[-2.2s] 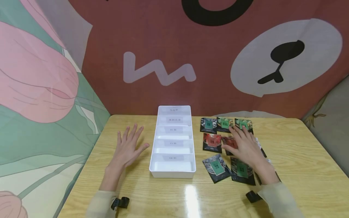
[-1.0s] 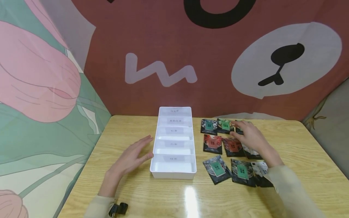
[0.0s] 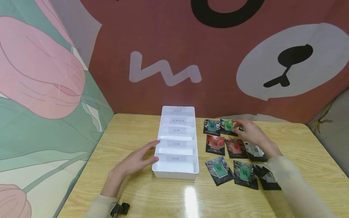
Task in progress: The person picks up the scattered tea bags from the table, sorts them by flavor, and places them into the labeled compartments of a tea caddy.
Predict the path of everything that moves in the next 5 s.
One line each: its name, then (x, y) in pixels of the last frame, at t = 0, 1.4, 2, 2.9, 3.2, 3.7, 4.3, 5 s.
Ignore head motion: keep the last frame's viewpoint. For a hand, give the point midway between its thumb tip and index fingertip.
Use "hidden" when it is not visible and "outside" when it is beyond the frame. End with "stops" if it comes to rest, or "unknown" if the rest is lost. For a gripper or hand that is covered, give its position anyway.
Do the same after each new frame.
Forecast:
right hand: (234, 125) (233, 123) (236, 123) (236, 124) (237, 124) (239, 124) (238, 122) (238, 116)

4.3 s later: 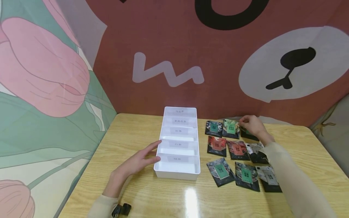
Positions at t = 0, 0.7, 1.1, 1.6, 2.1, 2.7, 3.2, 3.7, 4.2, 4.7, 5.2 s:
black and light green tea bag: (231, 128) (231, 126) (227, 121) (217, 115) (208, 110) (197, 107) (190, 106) (186, 108) (186, 113) (186, 116) (187, 117)
right hand: (240, 123) (240, 117) (237, 113) (227, 107) (219, 103) (207, 100) (201, 99) (196, 101) (195, 110) (195, 117) (196, 118)

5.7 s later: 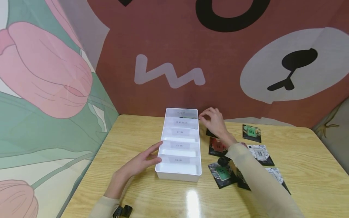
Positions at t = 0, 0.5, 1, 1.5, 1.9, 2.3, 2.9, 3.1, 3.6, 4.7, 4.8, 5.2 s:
right hand: (201, 117) (206, 116) (215, 116) (227, 118) (238, 122) (245, 123) (251, 125) (254, 126) (257, 128) (261, 131) (261, 132) (260, 128)

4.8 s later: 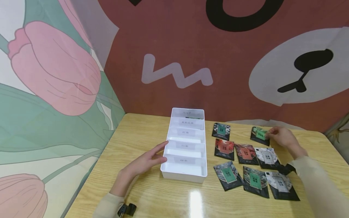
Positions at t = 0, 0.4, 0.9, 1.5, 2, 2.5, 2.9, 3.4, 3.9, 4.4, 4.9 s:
black and light green tea bag: (261, 136) (259, 134) (260, 135) (257, 130) (251, 125) (247, 122) (242, 119) (232, 115) (221, 111) (207, 108) (198, 108)
right hand: (269, 134) (269, 130) (269, 129) (268, 127) (263, 122) (259, 117) (254, 115) (243, 111) (232, 108) (218, 105) (207, 106)

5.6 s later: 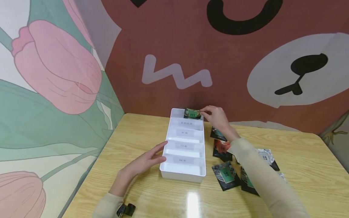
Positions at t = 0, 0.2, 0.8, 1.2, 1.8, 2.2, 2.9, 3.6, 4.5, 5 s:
black and teal tea bag: (218, 134) (218, 134) (218, 134) (218, 134) (218, 134) (218, 134) (221, 132) (222, 131) (224, 128) (223, 127)
right hand: (202, 113) (202, 114) (200, 119) (203, 118) (215, 119) (224, 124) (228, 129) (229, 130) (230, 127) (231, 121)

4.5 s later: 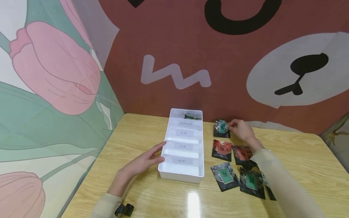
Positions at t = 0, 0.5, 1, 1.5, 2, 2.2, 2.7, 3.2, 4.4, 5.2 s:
black and teal tea bag: (222, 128) (221, 127) (222, 126) (221, 122) (218, 119) (217, 118) (210, 115) (198, 117) (191, 128) (191, 128)
right hand: (230, 128) (230, 121) (232, 123) (231, 121) (229, 119) (227, 118) (221, 115) (210, 116) (201, 129) (202, 129)

